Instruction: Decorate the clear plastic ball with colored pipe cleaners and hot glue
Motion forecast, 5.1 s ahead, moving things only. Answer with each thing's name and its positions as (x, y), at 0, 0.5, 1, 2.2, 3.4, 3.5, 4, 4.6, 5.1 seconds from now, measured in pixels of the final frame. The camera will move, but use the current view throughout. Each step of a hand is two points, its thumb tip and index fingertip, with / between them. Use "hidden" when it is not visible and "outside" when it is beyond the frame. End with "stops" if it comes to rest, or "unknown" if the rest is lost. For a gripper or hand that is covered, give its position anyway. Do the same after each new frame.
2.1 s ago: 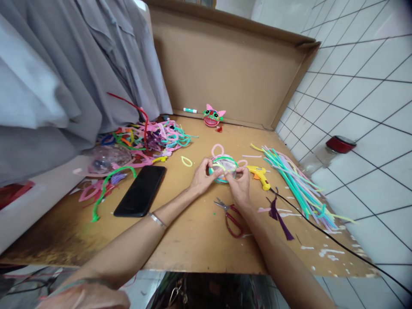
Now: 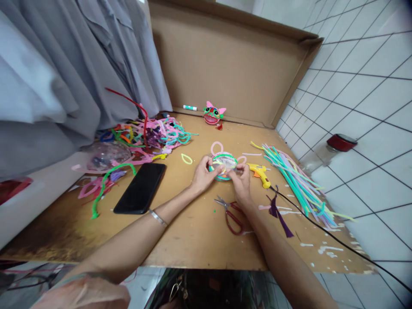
left hand: (221, 166)/(210, 166) (221, 166)/(210, 167) (222, 167)/(210, 167) (215, 162)/(212, 167) (217, 164)/(218, 158) (217, 164)/(218, 158) (216, 165)/(217, 158) (217, 164)/(218, 157) (218, 163)/(213, 160)

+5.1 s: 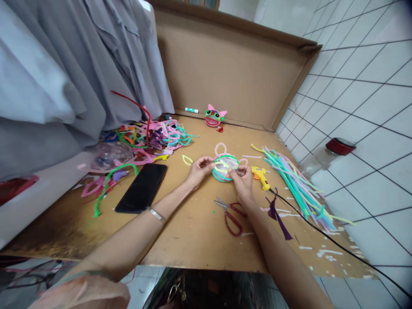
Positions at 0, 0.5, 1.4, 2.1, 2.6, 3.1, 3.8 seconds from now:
left hand: (218, 165)/(213, 162) (218, 164)/(213, 162) (218, 165)/(220, 163) (226, 171)/(224, 164) (224, 169)/(222, 165) (223, 168)/(221, 164) (221, 166)/(214, 156)

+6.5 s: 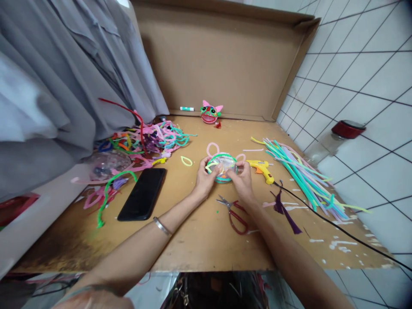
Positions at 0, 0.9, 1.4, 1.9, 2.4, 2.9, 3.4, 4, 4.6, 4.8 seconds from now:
clear plastic ball decorated with pipe cleaners: (222, 167) (222, 167) (223, 168) (223, 167) (222, 169) (227, 175) (229, 177) (229, 176) (226, 170) (226, 169)
left hand: (221, 164)/(213, 159) (213, 161)/(213, 158) (211, 160)/(212, 161) (209, 165)/(208, 164) (206, 162)/(208, 162) (209, 164)/(210, 167) (217, 165)/(222, 164) (225, 171)/(231, 174) (220, 167)/(227, 161) (219, 166)/(225, 159)
right hand: (228, 168)/(235, 165) (226, 167)/(237, 165) (227, 167)/(238, 163) (230, 166)/(236, 160) (229, 169)/(234, 160) (236, 171)/(239, 157) (231, 173)/(237, 156) (234, 167)/(237, 156) (239, 159)/(240, 160) (239, 160)/(240, 160)

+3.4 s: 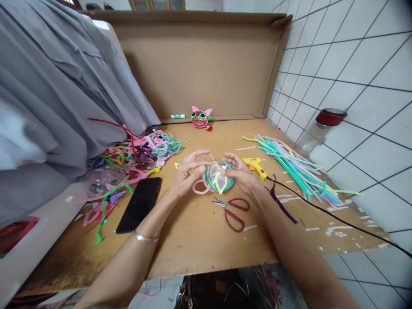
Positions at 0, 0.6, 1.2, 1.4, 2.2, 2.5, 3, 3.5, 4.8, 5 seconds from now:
clear plastic ball decorated with pipe cleaners: (220, 177) (219, 176) (217, 170) (216, 170) (214, 169) (215, 169) (214, 169) (214, 169) (212, 167) (209, 166)
left hand: (205, 167)/(211, 166) (213, 172)/(220, 174) (210, 169)/(216, 162) (208, 167)/(215, 161) (200, 173)/(213, 159) (205, 179)/(215, 159) (216, 185)/(212, 152) (216, 184)/(215, 154) (212, 181)/(212, 156) (211, 179)/(208, 155)
right hand: (221, 173)/(226, 156) (222, 167)/(226, 156) (228, 159)/(230, 160) (228, 160)/(230, 160) (227, 169)/(222, 168) (228, 169)/(222, 168) (227, 171)/(222, 169) (227, 171)/(222, 169) (245, 159)/(248, 158) (248, 165)/(261, 165)

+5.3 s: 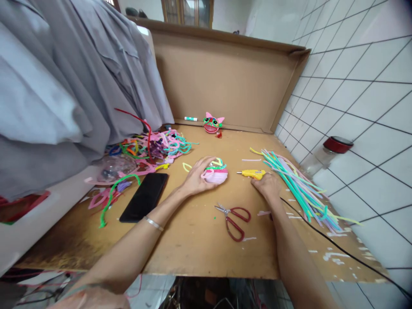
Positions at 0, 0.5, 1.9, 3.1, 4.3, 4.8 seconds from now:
yellow hot glue gun: (257, 174) (250, 163) (248, 165) (248, 166) (262, 165) hidden
right hand: (253, 177)/(261, 178) (247, 170)/(257, 161) (249, 173)/(253, 166) (250, 174)/(252, 167) (254, 170)/(257, 169) unknown

